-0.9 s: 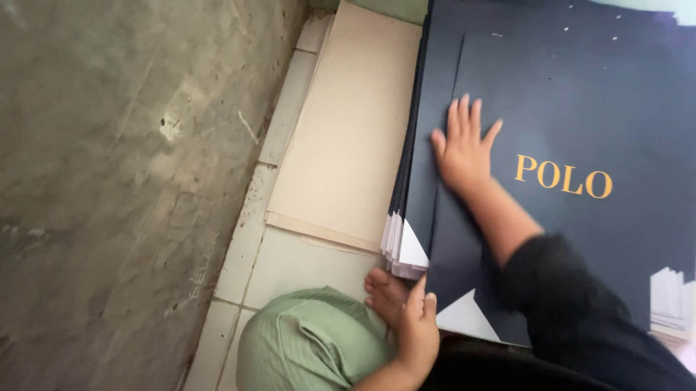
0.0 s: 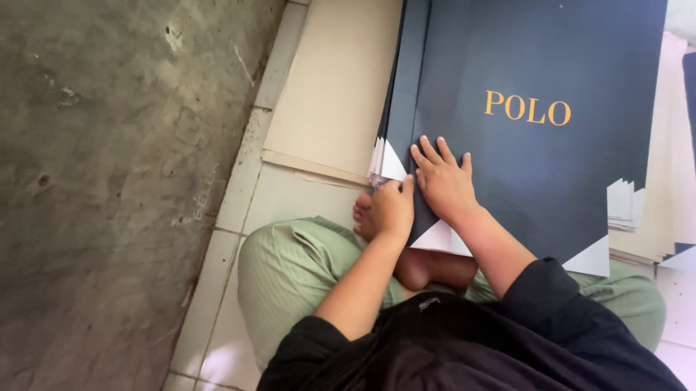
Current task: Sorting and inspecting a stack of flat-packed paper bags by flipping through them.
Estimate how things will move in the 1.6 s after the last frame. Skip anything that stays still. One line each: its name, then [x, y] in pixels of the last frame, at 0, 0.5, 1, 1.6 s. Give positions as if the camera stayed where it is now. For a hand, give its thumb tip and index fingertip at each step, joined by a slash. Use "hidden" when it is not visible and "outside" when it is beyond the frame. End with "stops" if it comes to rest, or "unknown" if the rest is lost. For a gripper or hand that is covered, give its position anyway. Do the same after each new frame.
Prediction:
left hand: [412, 177]/[407, 190] [411, 192]/[403, 199] [400, 240]/[401, 256] [411, 224]/[425, 223]
right hand: [420, 173]/[412, 149] [423, 194]/[409, 174] [416, 194]/[404, 172] [458, 271]/[463, 223]

